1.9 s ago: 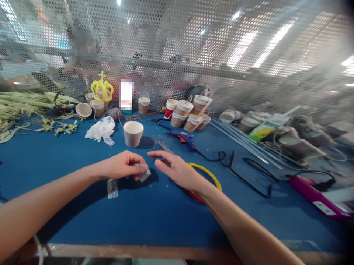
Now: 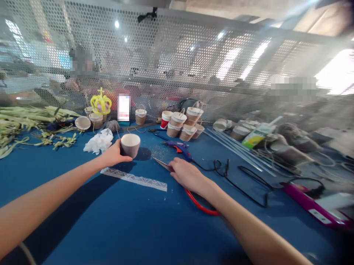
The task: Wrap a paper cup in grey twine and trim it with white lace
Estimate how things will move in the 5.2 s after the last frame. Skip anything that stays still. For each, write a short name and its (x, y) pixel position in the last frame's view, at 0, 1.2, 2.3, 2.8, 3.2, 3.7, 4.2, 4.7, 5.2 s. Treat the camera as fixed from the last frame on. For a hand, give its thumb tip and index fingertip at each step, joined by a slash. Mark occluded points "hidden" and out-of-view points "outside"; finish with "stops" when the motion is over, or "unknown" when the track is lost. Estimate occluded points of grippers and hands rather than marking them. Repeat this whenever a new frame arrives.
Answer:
twine-wrapped paper cup: (131, 146) (129, 152) (128, 151) (128, 152) stops
blue hot glue gun: (179, 148) (175, 142) (173, 156) stops
left hand: (132, 158)/(127, 141) (128, 147)/(128, 145) (129, 144)/(128, 144) (129, 146)/(128, 145) (129, 147)/(129, 144) (127, 145)/(128, 144) (127, 147)/(129, 144) stops
right hand: (172, 172)/(169, 171) (168, 158)/(166, 157) (162, 164)/(173, 175) (162, 164)/(174, 175) (163, 162)/(176, 176) (163, 163)/(172, 174) (164, 161)/(171, 172) (162, 164)/(174, 177) (163, 163)/(174, 177)

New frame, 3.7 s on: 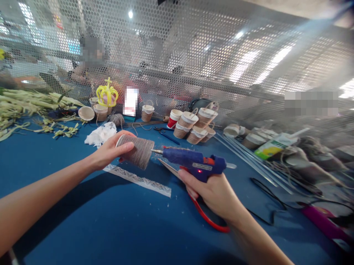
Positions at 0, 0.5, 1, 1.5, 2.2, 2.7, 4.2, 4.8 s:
blue hot glue gun: (195, 162) (194, 160) (192, 163) (193, 161) (194, 160) (192, 166) (195, 151) (182, 155)
left hand: (135, 143)/(135, 141) (135, 145)/(136, 142) (136, 146)/(136, 142) (135, 148)/(136, 142) (137, 149)/(137, 143) (136, 143)/(136, 142) (139, 155)/(139, 143) (140, 169)/(139, 148)
right hand: (178, 169)/(187, 185) (178, 167)/(186, 181) (175, 170)/(189, 188) (177, 170)/(190, 189) (178, 167)/(188, 184) (176, 174)/(178, 181) (186, 156)/(188, 159) (184, 157)/(189, 166)

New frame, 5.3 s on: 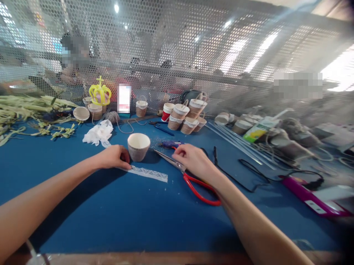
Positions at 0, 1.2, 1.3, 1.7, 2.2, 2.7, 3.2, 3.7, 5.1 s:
white lace strip: (141, 172) (127, 167) (125, 166) (115, 160) (106, 153) (108, 150) (108, 149) (107, 150) (118, 154)
twine-wrapped paper cup: (138, 147) (138, 147) (138, 147) (138, 147) (138, 147) (138, 147) (138, 147) (137, 147) (139, 167)
left hand: (131, 167)/(127, 164) (121, 169)/(117, 168) (119, 167)/(114, 164) (123, 164)/(120, 162) (121, 152)/(113, 155) (121, 148)/(116, 151) (120, 146)/(114, 150) (120, 146)/(115, 150) (124, 157)/(115, 160)
right hand: (174, 156)/(175, 158) (149, 162)/(147, 164) (146, 161)/(145, 163) (136, 158)/(136, 160) (134, 153)/(133, 156) (134, 151)/(134, 154) (133, 150)/(134, 153) (132, 150)/(134, 152) (137, 154)/(139, 152)

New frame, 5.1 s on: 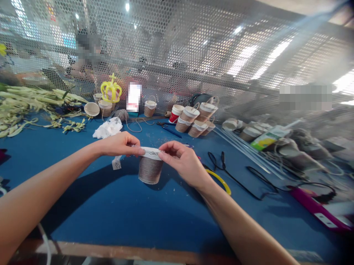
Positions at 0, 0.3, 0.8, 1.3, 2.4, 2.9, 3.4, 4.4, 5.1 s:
white lace strip: (139, 152) (140, 152) (141, 153) (144, 154) (148, 152) (152, 153) stops
left hand: (144, 155)/(133, 158) (145, 155)/(134, 159) (146, 158)/(147, 152) (150, 157)/(152, 142) (154, 153)/(152, 151) (158, 156)/(151, 161) (158, 163)/(150, 160) (160, 163)/(152, 162) (158, 160)/(152, 163)
right hand: (158, 153)/(159, 151) (159, 153)/(160, 152) (157, 156)/(158, 154) (162, 151)/(159, 154) (162, 152)/(162, 155) (162, 153)/(160, 156) (165, 151)/(167, 155) (162, 157)/(165, 161) (163, 152)/(161, 149)

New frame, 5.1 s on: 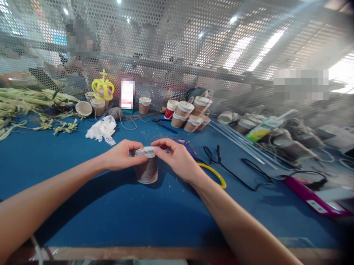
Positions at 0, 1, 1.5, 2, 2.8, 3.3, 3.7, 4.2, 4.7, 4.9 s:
white lace strip: (144, 152) (144, 153) (146, 156) (148, 157) (149, 177) (143, 178) (141, 179) stops
twine-wrapped paper cup: (147, 165) (147, 167) (150, 168) (150, 170) (147, 157) (144, 153) (144, 154) stops
blue hot glue gun: (182, 146) (182, 146) (182, 146) (182, 146) (182, 146) (182, 146) (182, 141) (190, 140) (189, 149) (188, 150)
left hand: (147, 158)/(142, 161) (147, 158)/(143, 155) (150, 162)/(146, 157) (150, 166)/(149, 151) (147, 151)/(141, 148) (154, 157)/(147, 146) (151, 162)/(147, 148) (148, 161)/(148, 150) (145, 164)/(148, 150) (145, 164)/(147, 150)
right hand: (153, 149)/(151, 146) (151, 153)/(154, 157) (148, 153)/(154, 160) (154, 161)/(155, 162) (159, 158)/(160, 160) (182, 141)/(182, 140) (187, 148)/(188, 144) (183, 151)/(181, 157) (180, 160)/(184, 164) (179, 160)/(186, 165)

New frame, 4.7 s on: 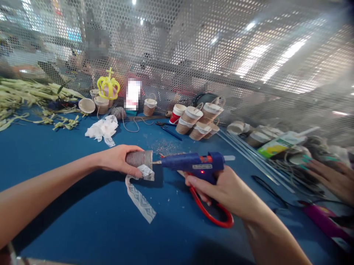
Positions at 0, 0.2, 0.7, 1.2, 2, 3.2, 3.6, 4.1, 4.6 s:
blue hot glue gun: (195, 165) (193, 166) (192, 167) (192, 163) (186, 160) (190, 158) (192, 159) (192, 162) (194, 158)
left hand: (141, 176)/(147, 159) (141, 176)/(146, 158) (142, 176)/(145, 159) (141, 177)/(145, 160) (141, 178)/(147, 159) (143, 180)/(149, 157) (144, 176)/(149, 153) stops
right hand: (183, 177)/(188, 182) (183, 178)/(190, 184) (182, 178)/(202, 196) (181, 175)/(192, 187) (178, 170)/(180, 179) (181, 169)/(185, 180) (183, 172)/(188, 182) (182, 174)/(187, 185) (184, 170)/(183, 178)

